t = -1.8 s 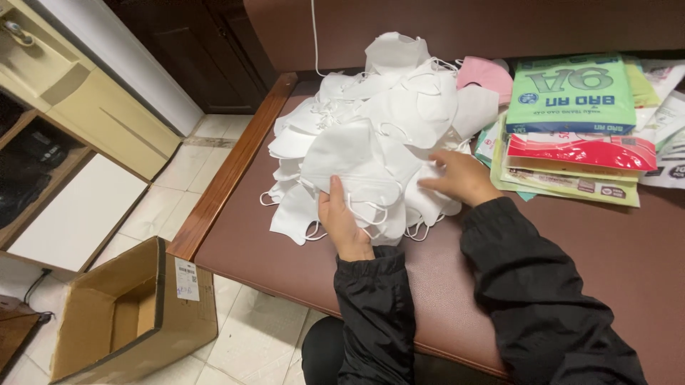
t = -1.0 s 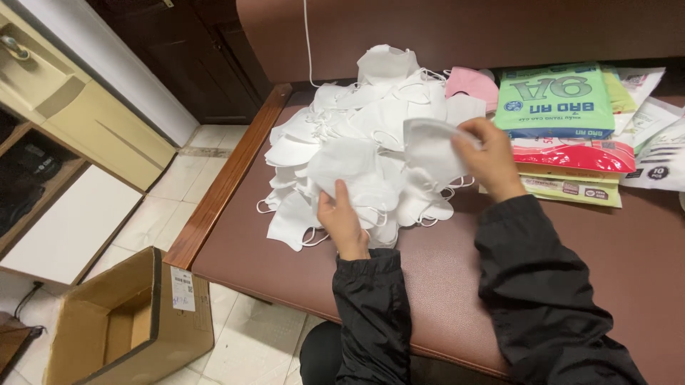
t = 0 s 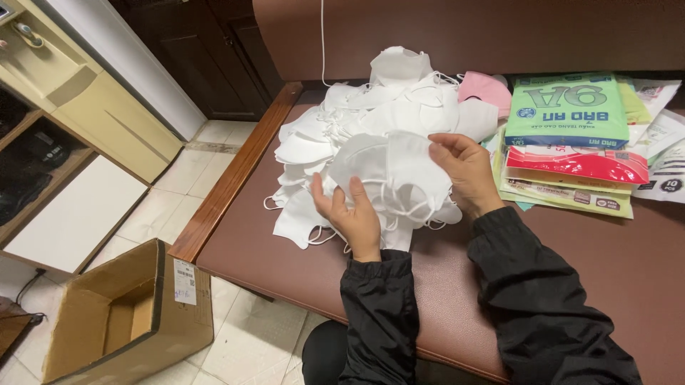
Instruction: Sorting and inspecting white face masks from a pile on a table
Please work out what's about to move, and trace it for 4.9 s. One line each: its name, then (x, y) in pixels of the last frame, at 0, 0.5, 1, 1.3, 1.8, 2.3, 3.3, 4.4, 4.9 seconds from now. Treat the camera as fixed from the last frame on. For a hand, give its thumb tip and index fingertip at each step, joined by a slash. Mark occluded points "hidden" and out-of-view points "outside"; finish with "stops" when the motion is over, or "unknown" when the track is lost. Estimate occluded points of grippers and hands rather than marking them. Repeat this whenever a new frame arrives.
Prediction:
stack of white face masks: (362, 173) (364, 181) (345, 178) (348, 179) (354, 179) (345, 181) (343, 181) (336, 184) (361, 186)
white face mask: (415, 171) (392, 179) hidden hidden hidden hidden hidden hidden hidden
white face mask: hidden hidden (405, 192) (406, 197) (425, 148) (414, 180) (341, 166) hidden hidden
white face mask: hidden hidden hidden hidden hidden hidden hidden (420, 196) (389, 194)
left hand: (358, 179)/(353, 188) (373, 190)/(368, 176) (336, 191)/(321, 179) (340, 191)/(330, 180) (338, 184)/(345, 174) (335, 189)/(302, 185) (319, 193)/(322, 178) (333, 195)/(330, 183) (371, 182)/(362, 179)
right hand: (431, 145)/(434, 136) (412, 157)/(420, 145) (397, 191)/(413, 161) (400, 187)/(408, 177) (458, 127)/(462, 127) (426, 172)/(421, 164) (382, 204)/(371, 188) (426, 170)/(425, 164) (421, 150)/(422, 147)

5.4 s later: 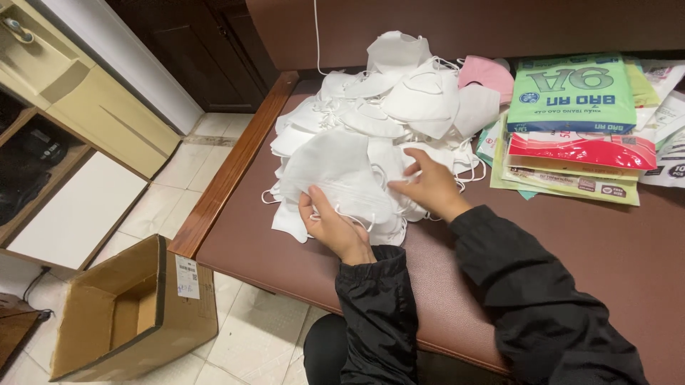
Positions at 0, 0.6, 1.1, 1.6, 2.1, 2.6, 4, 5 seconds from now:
stack of white face masks: (337, 180) (338, 178) (342, 177) (348, 178) (361, 167) (368, 168) (344, 176) (347, 177)
white face mask: (398, 176) (408, 178) (414, 212) (413, 151) (398, 165) (403, 168) hidden hidden
white face mask: hidden hidden hidden hidden hidden hidden (420, 141) (369, 181)
left hand: (313, 186)/(312, 187) (318, 186)/(310, 182) (319, 183)/(316, 183) (333, 182)/(328, 179) (360, 174)/(356, 173) (378, 172)/(374, 173) (325, 181)/(313, 180) (331, 177)/(323, 179)
right hand: (392, 186)/(406, 154) (407, 176)/(423, 151) (395, 204)/(409, 173) (421, 143)/(424, 140) (365, 194)/(366, 191) (383, 174)/(377, 182) (444, 133)/(446, 131) (401, 161)/(418, 140)

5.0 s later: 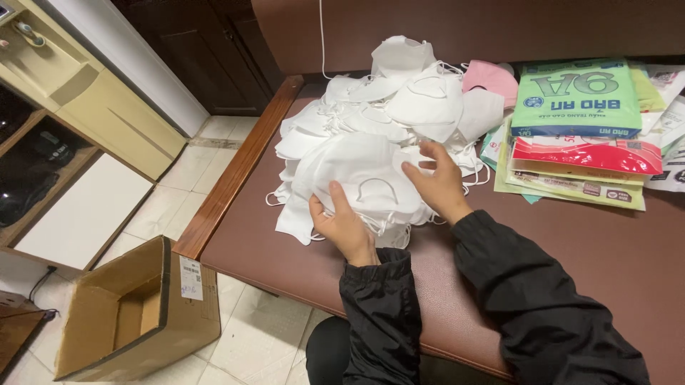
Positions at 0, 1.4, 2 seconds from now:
stack of white face masks: (351, 180) (346, 182) (338, 186)
left hand: (334, 180)/(327, 182) (334, 180)/(320, 180) (320, 184)/(324, 183)
right hand: (404, 165)/(421, 144) (388, 173)/(384, 161) (397, 178)/(404, 171)

